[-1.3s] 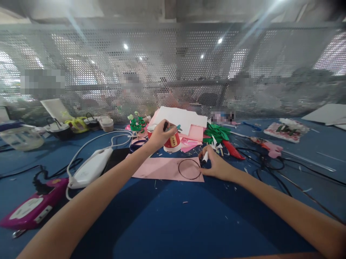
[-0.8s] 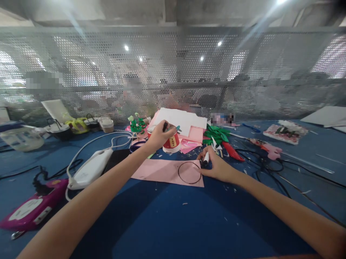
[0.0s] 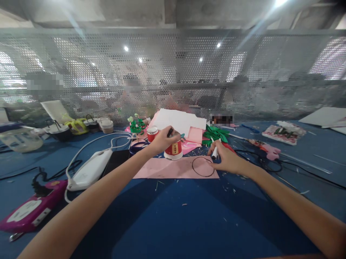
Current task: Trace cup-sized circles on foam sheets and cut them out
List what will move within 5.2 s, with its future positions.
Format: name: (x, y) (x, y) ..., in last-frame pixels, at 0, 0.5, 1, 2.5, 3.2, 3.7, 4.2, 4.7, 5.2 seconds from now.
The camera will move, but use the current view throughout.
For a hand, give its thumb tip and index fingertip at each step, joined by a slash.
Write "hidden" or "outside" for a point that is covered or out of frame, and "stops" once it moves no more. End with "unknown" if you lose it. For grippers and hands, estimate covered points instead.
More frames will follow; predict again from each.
red and white paper cup: (174, 149) (176, 153) (185, 159) stops
white marker pen: (215, 153) (216, 151) (217, 148) (218, 148) (219, 148) (219, 148) (217, 149) (209, 161) (204, 164)
black marker cap: (170, 132) (174, 137) (180, 142) (178, 145) stops
left hand: (181, 137)/(172, 136) (184, 143)/(176, 141) (191, 150)/(183, 146) (191, 161)/(181, 147) (189, 163)/(180, 148) (188, 164)/(180, 148) unknown
right hand: (210, 163)/(212, 154) (211, 163)/(212, 154) (213, 158)/(214, 152) (212, 157)/(214, 152) (212, 156)/(215, 152) (213, 156)/(215, 152) (212, 158)/(214, 153) (203, 170)/(207, 162) (196, 178)/(201, 165)

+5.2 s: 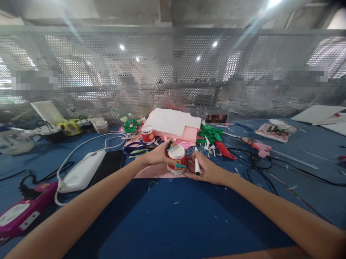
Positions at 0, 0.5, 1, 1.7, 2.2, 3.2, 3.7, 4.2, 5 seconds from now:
white marker pen: (197, 163) (193, 163) (194, 163) (200, 162) (220, 150) (209, 157) (209, 158) (208, 158) (197, 175)
black marker cap: (169, 145) (169, 144) (169, 143) (179, 143) stops
left hand: (178, 165)/(176, 147) (179, 164)/(175, 148) (181, 150)/(172, 147) (189, 152)/(182, 149) stops
right hand: (189, 177)/(193, 164) (184, 176)/(191, 165) (184, 176)/(188, 163) (191, 167)/(196, 159) (207, 146)/(215, 147) (205, 150)/(208, 160) (203, 152)/(208, 161) (200, 154)/(207, 162) (188, 176)/(188, 179)

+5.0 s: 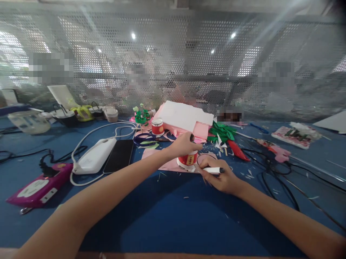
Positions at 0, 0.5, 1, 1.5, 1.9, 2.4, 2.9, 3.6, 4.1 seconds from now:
white marker pen: (211, 170) (208, 172) (210, 173) (212, 172) (211, 164) (213, 161) (213, 154) (206, 149) (204, 145)
left hand: (201, 147)/(193, 143) (201, 146)/(193, 142) (203, 147)/(193, 143) (208, 147)/(196, 143) (206, 147)/(196, 144) (205, 147)/(196, 143) (204, 146)/(196, 143) (203, 146)/(194, 144) (203, 146)/(201, 142)
right hand: (201, 171)/(201, 174) (198, 174)/(197, 175) (199, 173)/(207, 179) (202, 173)/(210, 180) (204, 163)/(212, 171) (208, 158)/(215, 166) (207, 150)/(214, 156) (202, 144)/(207, 149) (200, 141)/(205, 147)

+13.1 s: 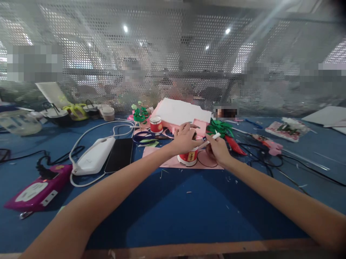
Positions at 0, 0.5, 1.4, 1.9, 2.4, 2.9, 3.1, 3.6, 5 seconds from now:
white marker pen: (207, 142) (185, 186) hidden hidden (176, 177) (199, 182) (206, 177) (202, 162) (211, 144)
right hand: (207, 133)/(210, 143) (184, 188)/(179, 181) (173, 166)/(168, 159) (173, 168)/(169, 160) (179, 179)/(174, 176) (198, 185)/(191, 182) (203, 180)/(198, 179) (196, 168)/(197, 170) (207, 164)/(209, 150)

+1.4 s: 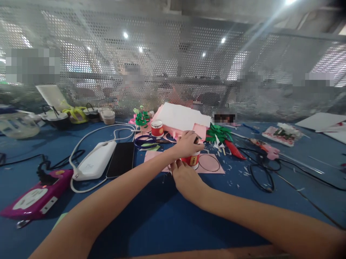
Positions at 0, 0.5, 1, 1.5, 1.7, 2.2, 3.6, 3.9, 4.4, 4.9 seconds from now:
red and white paper cup: (190, 158) (191, 158) (190, 158) (191, 159) (190, 159) (190, 159) hidden (171, 145) (176, 149) (192, 166)
white marker pen: hidden hidden (180, 182) (203, 187) (210, 181) (206, 167) (214, 149) (220, 145) (223, 136) (216, 149)
pink foam strip: (181, 160) (181, 160) (181, 160) (181, 160) (181, 160) (181, 160) (186, 165) (197, 161) (211, 160) (211, 160)
right hand: (177, 170)/(170, 163) (177, 172)/(172, 165) (183, 183)/(177, 180) (202, 189)/(195, 187) (207, 184)/(202, 184) (200, 172)/(201, 175) (209, 168)/(211, 155) (216, 158)/(218, 150) (213, 146)/(216, 144) (205, 157)/(211, 157)

